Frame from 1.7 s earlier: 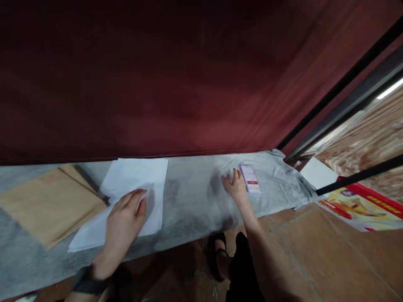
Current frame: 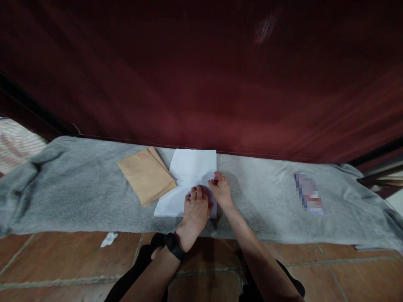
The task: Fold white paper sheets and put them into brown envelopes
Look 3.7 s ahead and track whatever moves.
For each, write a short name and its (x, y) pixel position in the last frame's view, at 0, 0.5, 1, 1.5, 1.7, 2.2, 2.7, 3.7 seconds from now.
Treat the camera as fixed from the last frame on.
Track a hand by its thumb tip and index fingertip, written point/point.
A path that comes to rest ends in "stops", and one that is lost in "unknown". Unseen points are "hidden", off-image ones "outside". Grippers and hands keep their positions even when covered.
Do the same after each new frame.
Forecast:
white paper sheet: (196, 181) (207, 177) (229, 187) (235, 192) (238, 196) (247, 174) (255, 196) (247, 196)
left hand: (208, 203)/(206, 195) (207, 194)/(203, 182) (214, 193)/(211, 183) (220, 191)/(215, 185) (227, 197)/(222, 190) (237, 180)/(230, 174) (224, 191)/(236, 191) (226, 194)/(235, 189)
right hand: (210, 181)/(213, 174) (227, 180)/(226, 181) (249, 186)/(249, 187) (252, 191)/(249, 188) (256, 194)/(253, 191) (271, 179)/(267, 176) (271, 185)/(270, 183) (268, 218)/(260, 199)

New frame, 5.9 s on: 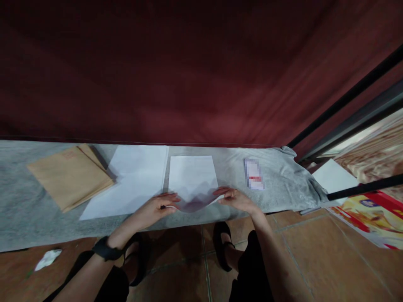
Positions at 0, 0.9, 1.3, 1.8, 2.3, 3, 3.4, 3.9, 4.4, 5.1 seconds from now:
white paper sheet: (193, 185) (193, 176) (194, 177) (194, 176) stops
left hand: (177, 210)/(178, 211) (174, 182)/(174, 187) (172, 183)/(172, 186) (173, 179)/(172, 181) (175, 178)/(173, 184) (174, 172)/(174, 174) (174, 171)/(173, 171) (174, 171)/(172, 171) (174, 172)/(171, 171) (198, 177)/(192, 167)
right hand: (218, 200)/(220, 206) (214, 181)/(216, 188) (216, 180)/(217, 186) (214, 175)/(216, 179) (214, 173)/(216, 177) (216, 169)/(217, 173) (215, 168)/(218, 170) (211, 169)/(213, 166) (190, 178)/(191, 168) (194, 180)/(192, 167)

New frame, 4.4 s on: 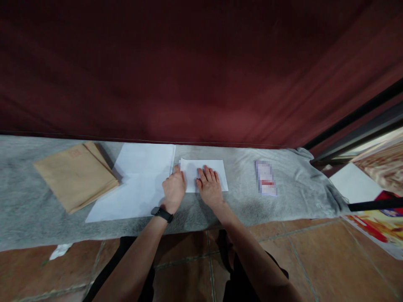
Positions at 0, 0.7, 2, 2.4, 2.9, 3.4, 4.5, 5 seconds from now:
left hand: (181, 174)/(178, 172) (206, 181)/(200, 168) (203, 200)/(206, 181) (196, 194)/(192, 179) (194, 191)/(189, 177) (198, 177)/(199, 166) (199, 176)/(200, 165) (192, 176)/(186, 164)
right hand: (198, 181)/(199, 170) (202, 182)/(200, 169) (196, 194)/(197, 179) (205, 194)/(213, 179) (219, 186)/(228, 175) (199, 176)/(202, 167) (199, 171)/(201, 164) (212, 171)/(219, 162)

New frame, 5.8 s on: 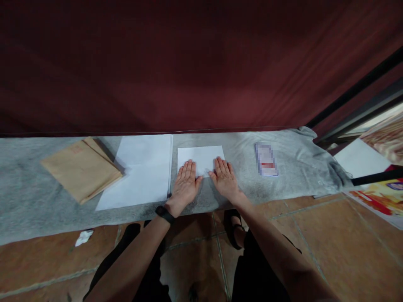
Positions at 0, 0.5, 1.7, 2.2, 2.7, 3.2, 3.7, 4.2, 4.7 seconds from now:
white paper sheet: (201, 161) (201, 163) (202, 162) (212, 150) (205, 169) stops
left hand: (200, 178)/(194, 164) (203, 184)/(202, 168) (187, 171)/(178, 161) (195, 169)/(186, 159) (186, 177)/(185, 158) (206, 185)/(203, 170) (208, 192)/(197, 173) (200, 186)/(194, 170) (201, 177)/(203, 162)
right hand: (210, 174)/(215, 161) (211, 178)/(214, 164) (200, 185)/(203, 169) (221, 161)/(220, 161) (227, 168)/(227, 160) (200, 193)/(197, 176) (211, 186)/(216, 171) (217, 179)/(223, 165) (201, 175)/(203, 163)

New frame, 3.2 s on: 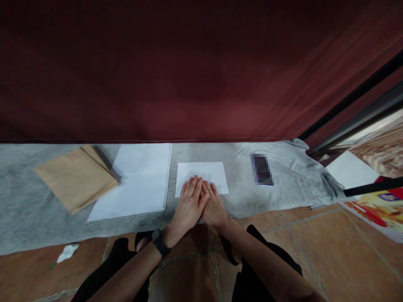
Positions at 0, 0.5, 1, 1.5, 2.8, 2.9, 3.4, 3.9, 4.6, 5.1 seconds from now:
left hand: (203, 195)/(200, 179) (205, 202)/(194, 183) (197, 196)/(192, 179) (199, 187)/(201, 172) (199, 176)/(200, 164) (198, 175)/(197, 164) (191, 176)/(186, 165) (199, 192)/(199, 177) (195, 198)/(189, 183) (201, 204)/(201, 186)
right hand: (197, 203)/(195, 186) (209, 196)/(213, 181) (214, 189)/(220, 175) (199, 184)/(201, 172) (200, 173)/(203, 164) (200, 173)/(204, 164) (210, 176)/(216, 165) (207, 187)/(212, 173) (209, 197)/(216, 181) (207, 198)/(212, 180)

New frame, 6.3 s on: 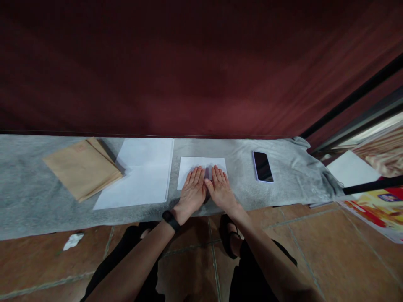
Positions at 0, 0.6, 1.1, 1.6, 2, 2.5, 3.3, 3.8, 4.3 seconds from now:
white paper sheet: (203, 173) (203, 172) (203, 173) (203, 172) (203, 173) (204, 173) (202, 173) (212, 158) (197, 165)
left hand: (203, 185)/(203, 171) (196, 172)/(195, 161) (189, 174)/(184, 163) (202, 173)/(203, 163) (199, 171)/(197, 160) (192, 175)/(186, 164) (208, 192)/(205, 176) (198, 171)/(201, 166) (196, 173)/(192, 168)
right hand: (206, 182)/(212, 169) (204, 172)/(211, 162) (216, 172)/(225, 163) (202, 169)/(204, 162) (206, 170)/(211, 160) (224, 174)/(231, 165) (223, 178)/(223, 181) (229, 164)/(221, 167) (216, 177)/(216, 175)

